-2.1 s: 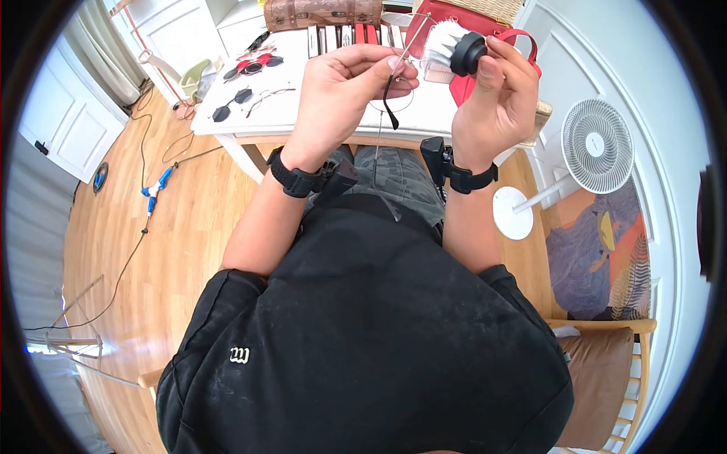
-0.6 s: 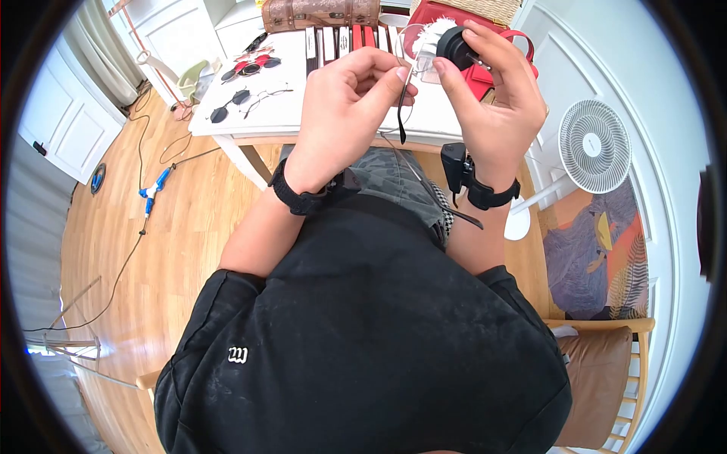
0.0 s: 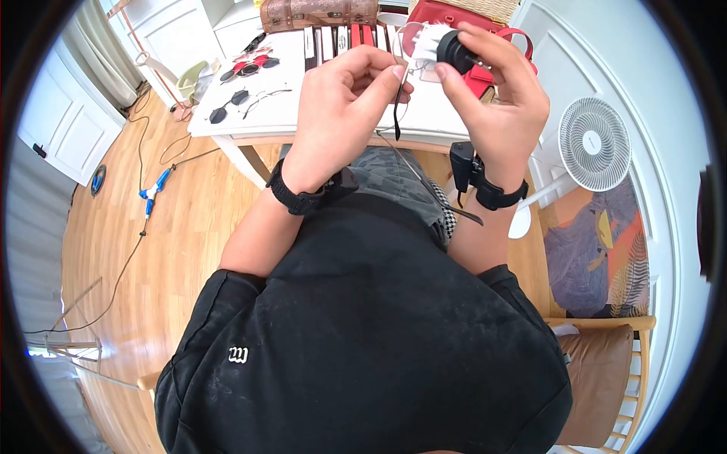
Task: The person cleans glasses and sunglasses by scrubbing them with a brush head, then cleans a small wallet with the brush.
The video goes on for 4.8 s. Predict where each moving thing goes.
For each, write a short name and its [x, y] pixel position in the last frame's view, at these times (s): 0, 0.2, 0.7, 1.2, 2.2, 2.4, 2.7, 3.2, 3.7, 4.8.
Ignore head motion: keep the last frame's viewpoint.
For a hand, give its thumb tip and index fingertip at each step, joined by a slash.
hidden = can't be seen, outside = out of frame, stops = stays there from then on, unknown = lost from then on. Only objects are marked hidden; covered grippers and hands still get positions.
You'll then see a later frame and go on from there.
round black brush head with white bristles: [446, 49] [430, 70] [450, 88] [365, 99] [406, 80] [406, 77] [402, 77] [408, 75] [405, 75] [390, 82]
thin-framed clear glasses: [403, 77] [398, 74] [375, 58] [333, 51] [313, 56] [307, 71] [321, 78] [319, 82] [316, 77] [259, 56]
left hand: [396, 69]/[399, 74] [392, 68]/[396, 73] [366, 44]/[375, 47] [321, 39]/[329, 46] [302, 49]/[311, 51] [298, 71]/[308, 73] [314, 66]/[327, 64] [291, 60]/[326, 69] [310, 51]/[328, 54] [265, 68]/[257, 60]
right hand: [440, 74]/[454, 44] [435, 89]/[443, 56] [447, 114]/[459, 73] [379, 120]/[380, 87] [409, 93]/[414, 59] [408, 91]/[416, 60] [405, 90]/[412, 58] [407, 88]/[416, 56] [405, 88]/[416, 56] [389, 94]/[396, 66]

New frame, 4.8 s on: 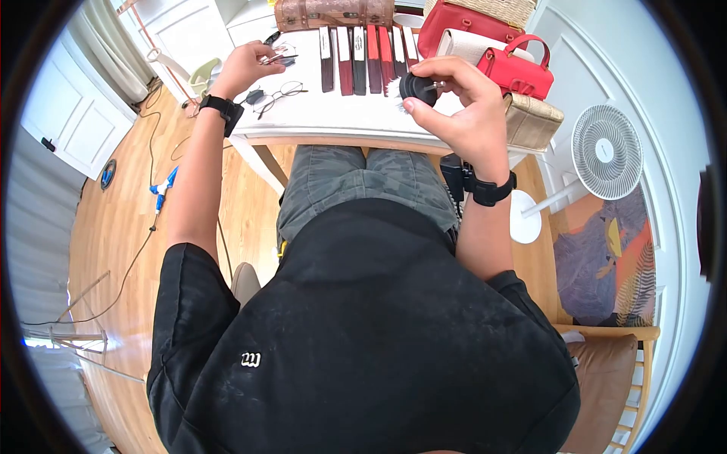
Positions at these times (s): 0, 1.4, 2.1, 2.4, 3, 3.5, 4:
thin-framed clear glasses: [276, 56] [280, 86] stops
left hand: [281, 68]/[273, 60] [273, 69]/[273, 63] [275, 84]/[279, 74] [271, 84]/[273, 74] [264, 68]/[266, 66] [258, 60]/[260, 54] [281, 58]/[278, 54]
right hand: [412, 101]/[420, 73] [406, 100]/[412, 81] [400, 104]/[405, 84] [398, 104]/[404, 85] [397, 105]/[403, 86] [411, 108]/[415, 95] [405, 111]/[410, 96]

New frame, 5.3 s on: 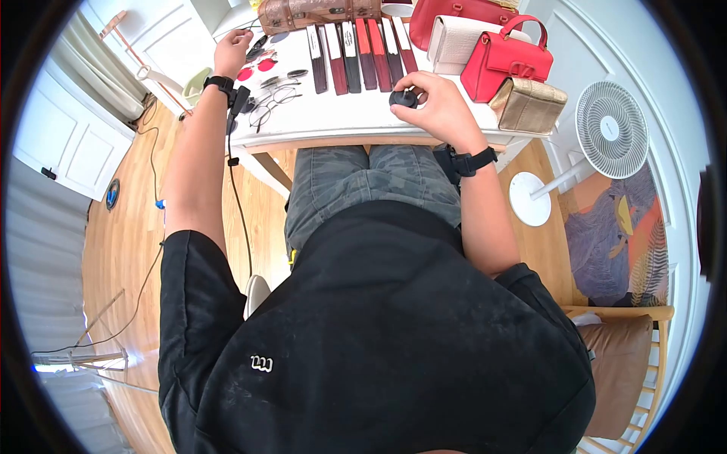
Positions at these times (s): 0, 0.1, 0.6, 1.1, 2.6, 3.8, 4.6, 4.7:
round black brush head with white bristles: [403, 100] [403, 100] [409, 88] [414, 93] [442, 101] [409, 73] [428, 60] [435, 58]
round gold-rimmed dark sunglasses: [244, 33] [236, 30] [323, 18] [372, 53] [407, 85] [372, 73] [396, 97] [406, 96]
left hand: [252, 32]/[249, 33] [245, 31]/[242, 32] [315, 20]/[326, 15] [352, 47]/[372, 52] [402, 78]/[412, 70] [366, 50]/[391, 62] [352, 46]/[422, 69] [330, 41]/[420, 67]
right hand: [398, 108]/[402, 94] [397, 109]/[402, 94] [403, 94]/[406, 80] [400, 77]/[391, 77] [416, 82]/[408, 82] [418, 70]/[417, 43] [452, 49]/[444, 36] [459, 48]/[452, 36]

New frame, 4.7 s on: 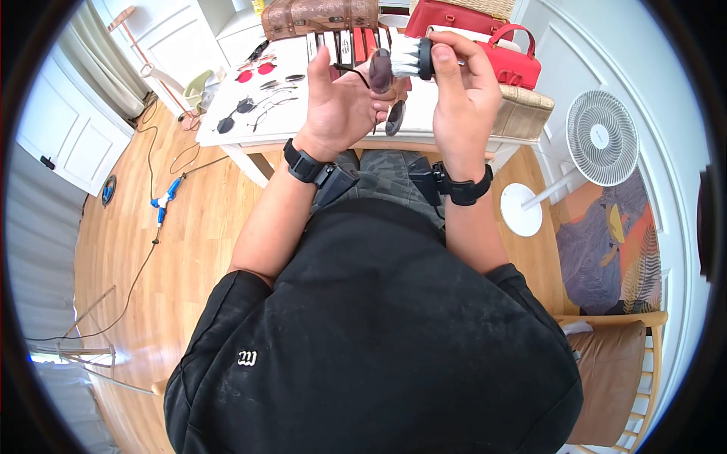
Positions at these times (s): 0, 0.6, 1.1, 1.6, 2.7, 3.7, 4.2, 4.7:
round black brush head with white bristles: [416, 59] [380, 76] [382, 77] [361, 81] [373, 93] [373, 110] [368, 115] [371, 91]
round gold-rimmed dark sunglasses: [390, 95] [371, 112] [367, 108] [352, 104] [364, 115] [369, 124] [320, 90] [317, 91]
left hand: [322, 44]/[404, 69] [340, 53]/[376, 75] [339, 50]/[368, 71] [311, 47]/[350, 57] [330, 33]/[366, 54] [326, 54]/[372, 83] [228, 57]/[280, 79] [239, 53]/[283, 72]
right hand: [437, 49]/[432, 39] [400, 62]/[399, 48] [393, 68]/[400, 54] [361, 114]/[369, 67] [384, 116]/[385, 84] [371, 137]/[387, 92] [368, 134]/[387, 98] [369, 113]/[387, 80]

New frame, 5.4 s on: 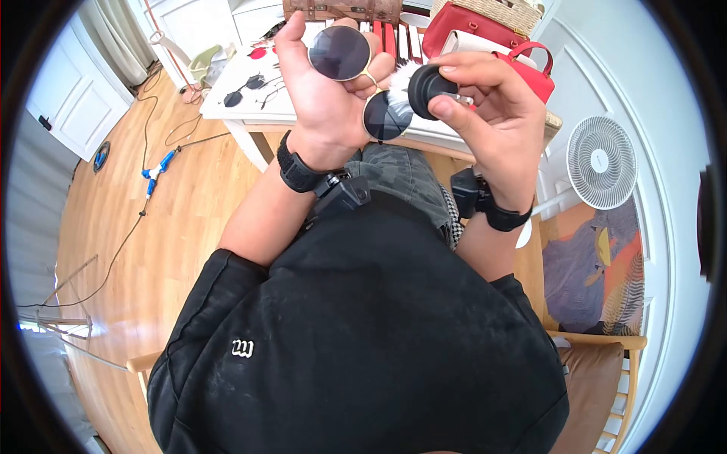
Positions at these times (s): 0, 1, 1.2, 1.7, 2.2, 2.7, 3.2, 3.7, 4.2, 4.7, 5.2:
round black brush head with white bristles: [424, 91] [389, 94] [432, 66] [386, 118] [409, 121] [435, 80] [436, 65] [407, 81] [400, 105] [440, 90] [458, 83]
round gold-rimmed dark sunglasses: [367, 82] [387, 104] [402, 118] [391, 99] [393, 106] [401, 108] [399, 104] [388, 101] [354, 68] [402, 61] [447, 63]
left hand: [297, 15]/[330, 53] [355, 14]/[406, 50] [391, 27]/[424, 82] [383, 16]/[412, 67] [371, 13]/[404, 62] [398, 26]/[418, 70] [381, 21]/[420, 61] [363, 23]/[405, 52] [300, 5]/[328, 37] [395, 38]/[403, 30] [420, 68]/[410, 71]
right hand: [430, 108]/[443, 74] [402, 109]/[410, 80] [438, 82]/[462, 51] [397, 138]/[406, 107] [427, 150]/[441, 110] [444, 106]/[440, 62] [423, 87]/[449, 41] [411, 107]/[422, 54] [409, 133]/[411, 87] [434, 68]/[424, 63] [436, 58]/[433, 58]

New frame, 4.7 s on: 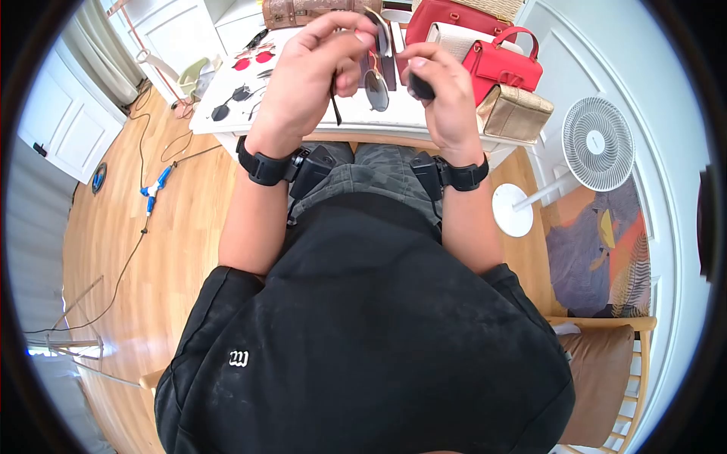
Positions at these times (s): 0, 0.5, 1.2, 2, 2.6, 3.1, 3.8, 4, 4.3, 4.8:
round black brush head with white bristles: [420, 85] [438, 76] [376, 103] [411, 102] [431, 83] [402, 136] [426, 47] [422, 44] [414, 44] [407, 46]
round gold-rimmed dark sunglasses: [376, 60] [422, 58] [399, 77] [419, 81] [382, 46] [369, 54] [384, 65] [380, 65] stops
left hand: [365, 38]/[374, 29] [388, 67]/[382, 70] [374, 47]/[377, 50] [390, 76]/[393, 66] [379, 53]/[374, 49] [359, 46]/[372, 36] [402, 57]/[409, 30] [396, 42]/[404, 21] [394, 46]/[392, 20] [388, 53]/[385, 12]
right hand: [411, 64]/[401, 59] [413, 53]/[411, 53] [413, 63]/[391, 75] [411, 99]/[388, 76] [446, 54]/[412, 54] [413, 94]/[369, 106] [414, 57]/[450, 54] [411, 57]/[444, 47] [409, 66]/[436, 34] [429, 57]/[426, 34]

